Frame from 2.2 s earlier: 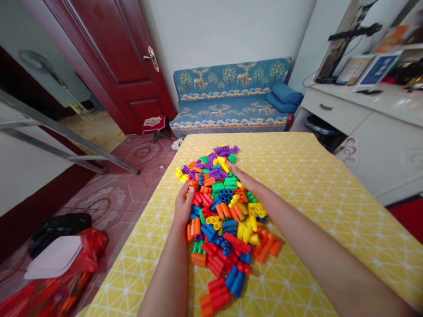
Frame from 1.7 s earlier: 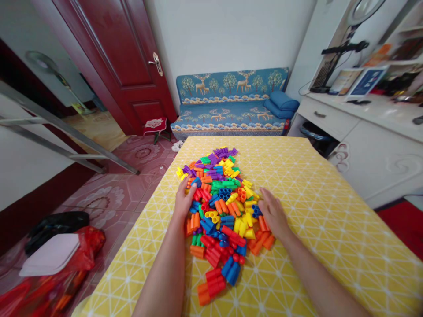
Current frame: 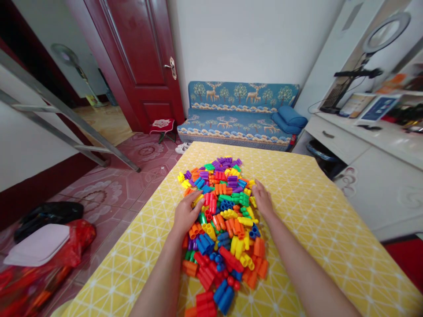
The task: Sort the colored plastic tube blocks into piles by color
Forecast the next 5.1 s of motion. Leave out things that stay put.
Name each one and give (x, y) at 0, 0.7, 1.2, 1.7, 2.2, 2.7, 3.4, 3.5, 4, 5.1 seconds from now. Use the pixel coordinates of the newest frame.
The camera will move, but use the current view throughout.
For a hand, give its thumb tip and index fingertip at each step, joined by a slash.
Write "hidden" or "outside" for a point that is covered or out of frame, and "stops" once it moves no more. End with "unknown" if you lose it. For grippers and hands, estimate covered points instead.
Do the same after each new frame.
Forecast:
yellow tube block: hidden (255, 206) (278, 194) (271, 195) (277, 174) stops
red tube block: hidden hidden hidden hidden hidden (212, 202) (209, 203) (209, 207) (240, 210) (268, 215)
red tube block: hidden hidden hidden hidden hidden (206, 202) (204, 206) (203, 207) (228, 209) (241, 218)
left hand: (203, 200)/(204, 192) (202, 200)/(202, 192) (202, 200)/(202, 192) (202, 200)/(202, 193) (202, 200)/(201, 192) (202, 200)/(202, 193) (211, 211)/(213, 196) (210, 211)/(209, 198) (234, 214)/(226, 200) (237, 221)/(241, 209)
right hand: (252, 187)/(252, 180) (253, 208)/(253, 197) (275, 195)/(280, 190) (271, 201)/(269, 196) (267, 186)/(268, 179) (259, 196)/(264, 187) (257, 213)/(257, 203) (258, 212)/(257, 205) (255, 220)/(254, 203) (238, 221)/(237, 207)

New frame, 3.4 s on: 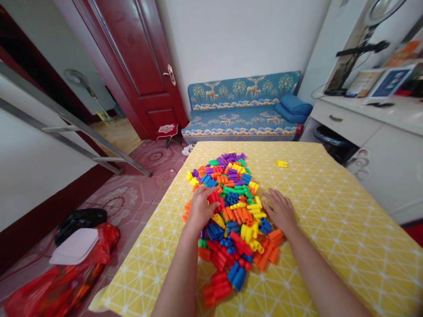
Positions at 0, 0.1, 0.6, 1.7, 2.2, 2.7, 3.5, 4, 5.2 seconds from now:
red tube block: (216, 195) (217, 200) (244, 198) (272, 201) (272, 201) (273, 204) (302, 174) hidden (306, 170)
red tube block: (211, 198) (211, 200) (232, 197) (245, 204) (293, 200) hidden hidden hidden (318, 171)
left hand: (219, 202)/(219, 189) (217, 203)/(216, 191) (238, 201)/(230, 190) (242, 208)/(245, 197) (214, 198)/(215, 194) (215, 199)/(216, 195) stops
right hand: (264, 202)/(263, 193) (265, 201)/(263, 195) (258, 205)/(256, 190) (243, 208)/(241, 196) (284, 197)/(290, 193) (271, 203)/(267, 196) (302, 176)/(303, 171) unknown

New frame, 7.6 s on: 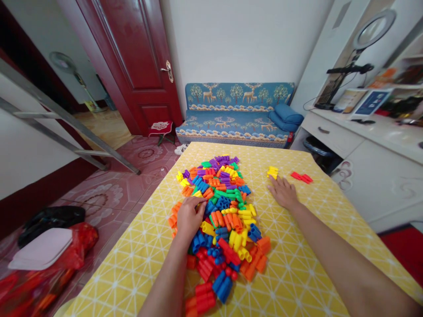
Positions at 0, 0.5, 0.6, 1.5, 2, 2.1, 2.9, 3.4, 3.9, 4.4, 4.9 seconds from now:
orange tube block: hidden hidden hidden hidden hidden hidden (272, 223) (279, 205) (273, 189) (276, 191) (276, 191)
left hand: (205, 202)/(207, 201) (205, 203)/(207, 201) (205, 203)/(207, 201) (235, 225)/(245, 212) (224, 200)/(227, 198) (223, 199)/(227, 197) (224, 199)/(226, 197) (224, 198)/(226, 197) (224, 198)/(226, 197) (226, 202)/(227, 199) (226, 202)/(228, 199)
right hand: (270, 186)/(271, 176) (261, 204)/(262, 194) (262, 206)/(259, 198) (250, 217)/(247, 212) (259, 208)/(254, 207) (263, 208)/(256, 209) (274, 224)/(272, 219) (286, 207)/(287, 202) (264, 200)/(268, 190) (264, 202)/(261, 195) (251, 219)/(250, 210)

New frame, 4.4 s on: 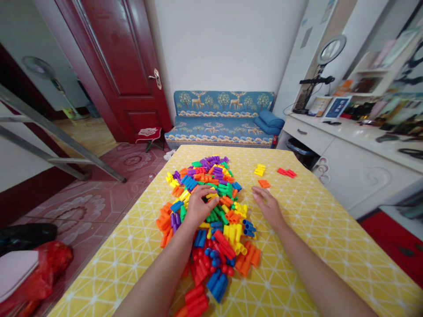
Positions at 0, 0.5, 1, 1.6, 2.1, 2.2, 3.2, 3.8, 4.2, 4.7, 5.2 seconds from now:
yellow tube block: (241, 210) (243, 207) (249, 196) (231, 207) (253, 202) (253, 201) (276, 180) (268, 171) stops
yellow tube block: hidden hidden (242, 204) (224, 205) (216, 193) (216, 193) (216, 193) (220, 196) (231, 207) (256, 191) (283, 194)
left hand: (218, 197)/(218, 194) (217, 197)/(219, 194) (222, 200)/(226, 195) (227, 207)/(227, 201) (216, 195)/(216, 190) (217, 195)/(217, 191) (216, 195)/(216, 190) (217, 198)/(220, 193) (228, 208)/(231, 205) (227, 212)/(231, 206) (225, 208)/(229, 206)
right hand: (254, 195)/(251, 189) (242, 211)/(241, 204) (246, 201)/(245, 195) (230, 213)/(230, 200) (255, 200)/(258, 208) (257, 199)/(259, 205) (277, 183)/(276, 178) (242, 200)/(238, 194) (233, 210)/(229, 202) (258, 195)/(259, 190) (282, 196)/(282, 192)

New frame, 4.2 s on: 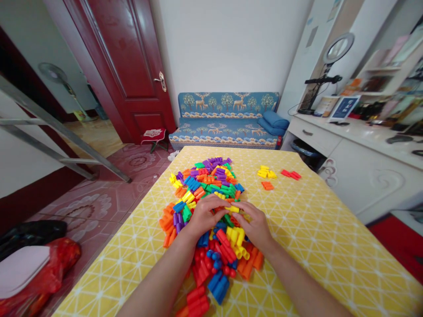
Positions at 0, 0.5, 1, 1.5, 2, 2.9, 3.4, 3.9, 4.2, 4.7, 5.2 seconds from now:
yellow tube block: (233, 209) (259, 193) (287, 197) (276, 179) stops
orange tube block: hidden hidden hidden hidden hidden (265, 197) (274, 201) (278, 201) (282, 194) (277, 192) (279, 191)
orange tube block: hidden hidden hidden hidden hidden (218, 210) (218, 207) (218, 207) (218, 207) (224, 202) (230, 207)
left hand: (230, 210)/(233, 207) (229, 214)/(233, 208) (227, 210)/(231, 208) (227, 210)/(231, 208) (221, 200)/(226, 200) (228, 211)/(223, 209) (227, 208)/(224, 206) (227, 208)/(224, 206) (227, 208)/(224, 206) (223, 204)/(227, 200) (226, 209)/(231, 202)
right hand: (235, 212)/(231, 204) (261, 197)/(261, 192) (286, 199)/(286, 195) (279, 188)/(279, 177) (260, 198)/(260, 194) (262, 201)/(260, 196) (277, 203)/(275, 197) (277, 204)/(277, 197) (284, 203)/(284, 192) (272, 201)/(273, 199) (233, 215)/(230, 200)

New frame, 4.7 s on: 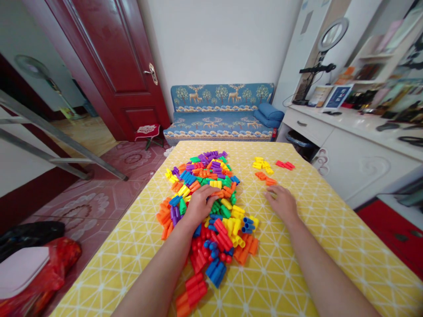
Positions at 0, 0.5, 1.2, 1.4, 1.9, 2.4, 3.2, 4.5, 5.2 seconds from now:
orange tube block: (219, 194) (225, 198) (267, 191) (267, 190) (263, 182) stops
yellow tube block: hidden hidden hidden hidden (237, 211) (231, 206) (252, 197) (268, 162) (260, 162)
green tube block: hidden hidden hidden hidden (224, 212) (221, 209) (201, 188) hidden hidden
yellow tube block: hidden hidden hidden hidden hidden hidden (208, 182) (206, 182) (214, 189)
left hand: (219, 195)/(223, 191) (222, 200)/(226, 193) (223, 202)/(227, 200) (224, 203)/(228, 202) (224, 204)/(229, 200) (217, 211)/(232, 201) (208, 187)/(208, 176) (206, 185)/(205, 180) (212, 189)/(214, 184)
right hand: (267, 191)/(267, 189) (229, 205)/(226, 191) (274, 189)/(275, 189) (269, 192)/(272, 198) (244, 207)/(243, 205) (232, 209)/(230, 206) (252, 200)/(251, 197) (268, 165)/(272, 162) (255, 216)/(249, 205)

